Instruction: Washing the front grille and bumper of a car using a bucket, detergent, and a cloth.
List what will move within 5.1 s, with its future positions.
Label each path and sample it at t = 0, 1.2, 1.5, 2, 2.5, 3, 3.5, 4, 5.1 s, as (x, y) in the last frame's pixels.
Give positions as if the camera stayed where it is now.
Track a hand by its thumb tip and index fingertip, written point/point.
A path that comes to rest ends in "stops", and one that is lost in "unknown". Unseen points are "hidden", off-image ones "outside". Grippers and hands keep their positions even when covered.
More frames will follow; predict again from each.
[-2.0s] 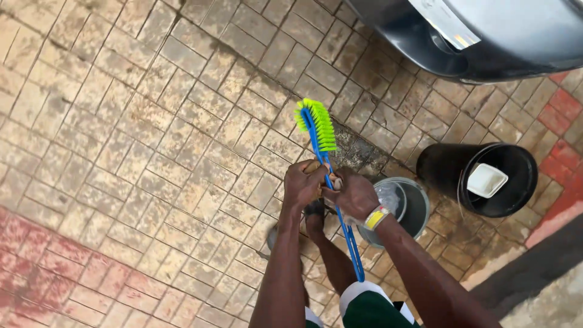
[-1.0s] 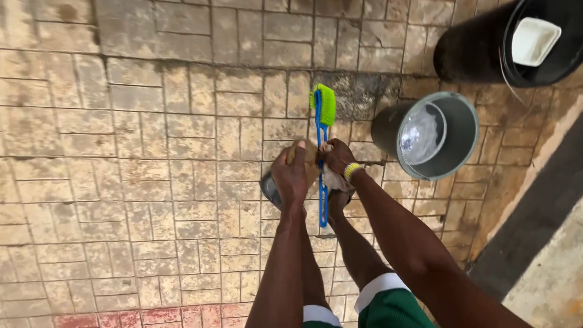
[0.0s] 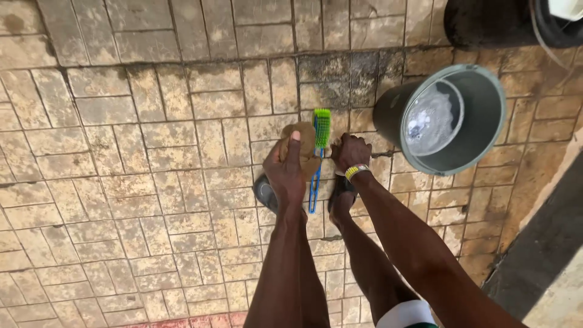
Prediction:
brown washing cloth: (302, 149) (372, 163) (414, 158) (478, 108) (515, 88) (522, 99) (485, 126) (440, 140) (420, 144)
crumpled pinkish-orange rag: (341, 155) (348, 121) stops
white rectangular plastic tub: (567, 7) (567, 7) (567, 7) (567, 7) (535, 2) outside outside (478, 120) (441, 112)
left hand: (295, 137)/(300, 151) (364, 129)/(369, 130) (401, 129)/(399, 128) (465, 75)/(468, 79) (493, 62)/(498, 64) (501, 75)/(508, 75) (467, 96)/(474, 96) (426, 113)/(431, 112) (403, 120)/(409, 120)
right hand: (332, 148)/(343, 143) (381, 126)/(384, 119) (451, 124)/(447, 125) (556, 47)/(546, 55) (543, 13)/(563, 19) (580, 10)/outside outside (479, 138)/(484, 143) (438, 128)/(446, 124)

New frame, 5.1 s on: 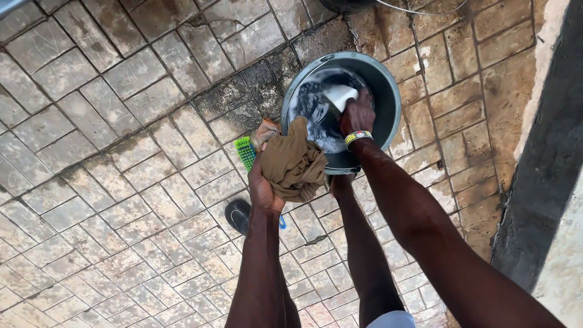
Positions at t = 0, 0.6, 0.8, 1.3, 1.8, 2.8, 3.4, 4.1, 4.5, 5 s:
brown washing cloth: (294, 164) (291, 167) (285, 172) (232, 211) (93, 304) outside (49, 202) (84, 166) (110, 154) (90, 160)
white rectangular plastic tub: (340, 97) (338, 125) (340, 124) (330, 131) (196, 168) (116, 159) (128, 142) (36, 165) stops
left hand: (260, 153)/(276, 143) (256, 159)/(272, 146) (250, 165)/(266, 151) (190, 211)/(209, 190) (46, 308)/(60, 284) outside (22, 203)/(38, 189) (56, 158)/(84, 160) (81, 161)/(112, 161) (76, 167)/(99, 160)
right hand: (343, 115)/(351, 107) (363, 121)/(365, 125) (364, 121)/(363, 118) (360, 135)/(364, 131) (226, 173)/(225, 170) (126, 153)/(137, 145) (145, 135)/(149, 130) (67, 162)/(78, 152) (111, 163)/(113, 146) (82, 160)/(84, 147)

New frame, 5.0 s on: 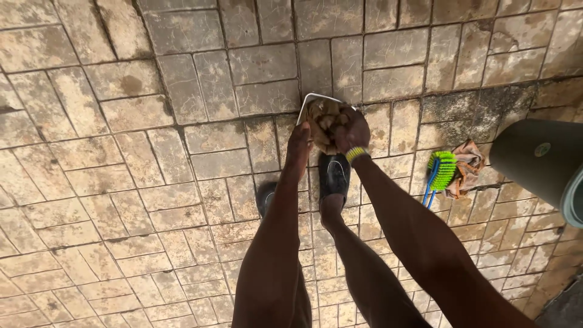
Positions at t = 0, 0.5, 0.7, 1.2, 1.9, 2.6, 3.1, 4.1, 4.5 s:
brown washing cloth: (326, 124) (337, 159) (342, 167) (352, 223) hidden hidden hidden hidden hidden
left hand: (305, 125)/(310, 123) (345, 138)/(339, 128) (337, 152)/(341, 147) (332, 152)/(333, 178) unknown
right hand: (332, 123)/(338, 110) (332, 182)/(351, 164) (347, 178)/(362, 168) (367, 197)/(337, 161) unknown

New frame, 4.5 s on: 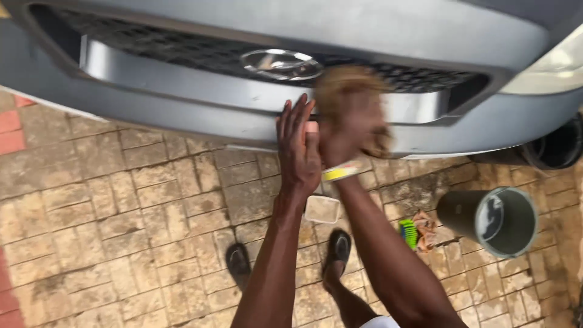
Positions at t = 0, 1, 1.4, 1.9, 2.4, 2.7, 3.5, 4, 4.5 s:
brown washing cloth: (351, 102) (228, 65) (206, 64) (280, 72) (226, 65) (323, 92) (124, 65) (133, 65) (107, 57)
left hand: (312, 127)/(311, 102) (197, 133)/(199, 105) (137, 118)/(148, 88) (177, 102)/(186, 69) (171, 83)/(184, 55) (195, 103)/(210, 74) (22, 76)/(50, 53) (34, 87)/(63, 63) outside/(25, 44)
right hand: (329, 115)/(345, 89) (207, 84)/(223, 61) (203, 79)/(203, 59) (259, 78)/(281, 67) (225, 87)/(229, 62) (318, 95)/(339, 78) (72, 53)/(76, 35) (125, 77)/(124, 49) (63, 54)/(57, 23)

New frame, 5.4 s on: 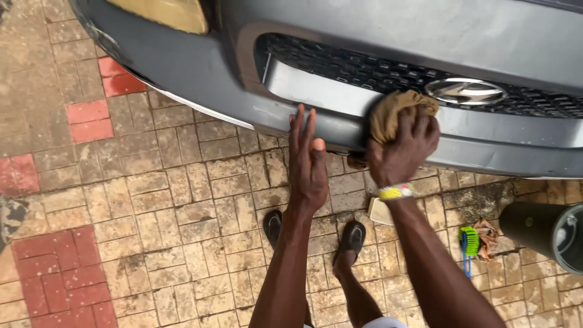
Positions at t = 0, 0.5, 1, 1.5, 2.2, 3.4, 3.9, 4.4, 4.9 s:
brown washing cloth: (398, 117) (310, 98) (485, 136) (513, 142) outside outside outside outside outside
left hand: (318, 143)/(314, 112) (291, 130)/(269, 107) (446, 151)/(442, 131) (535, 158)/(509, 128) (564, 174)/outside outside outside outside outside
right hand: (367, 135)/(400, 113) (281, 124)/(288, 85) (468, 158)/(497, 123) (496, 154)/(509, 135) (565, 162)/outside outside outside outside outside

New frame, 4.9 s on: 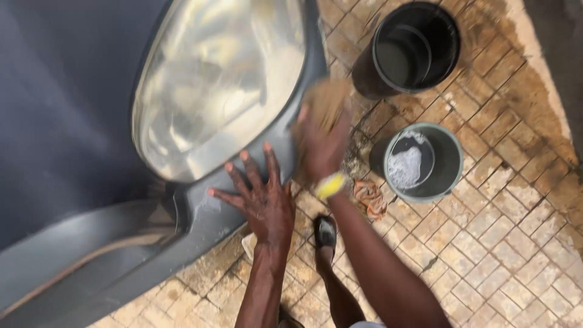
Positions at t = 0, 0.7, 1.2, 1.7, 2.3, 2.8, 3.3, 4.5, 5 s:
brown washing cloth: (324, 109) (326, 148) (311, 152) (212, 242) (232, 216) (177, 252) (190, 228) (102, 288) (101, 308)
left hand: (287, 175)/(267, 146) (268, 193)/(269, 156) (212, 295)/(207, 274) outside (211, 299)/(205, 290) (185, 275)/(168, 275) (177, 283)/(161, 281) (117, 301)/(85, 322) (112, 321)/(103, 314)
right hand: (305, 108)/(326, 97) (333, 142)/(319, 125) (286, 163)/(317, 148) (181, 253)/(234, 235) (235, 225)/(224, 219) (184, 262)/(170, 253) (162, 239)/(171, 227) (88, 313)/(92, 297) (108, 320)/(87, 315)

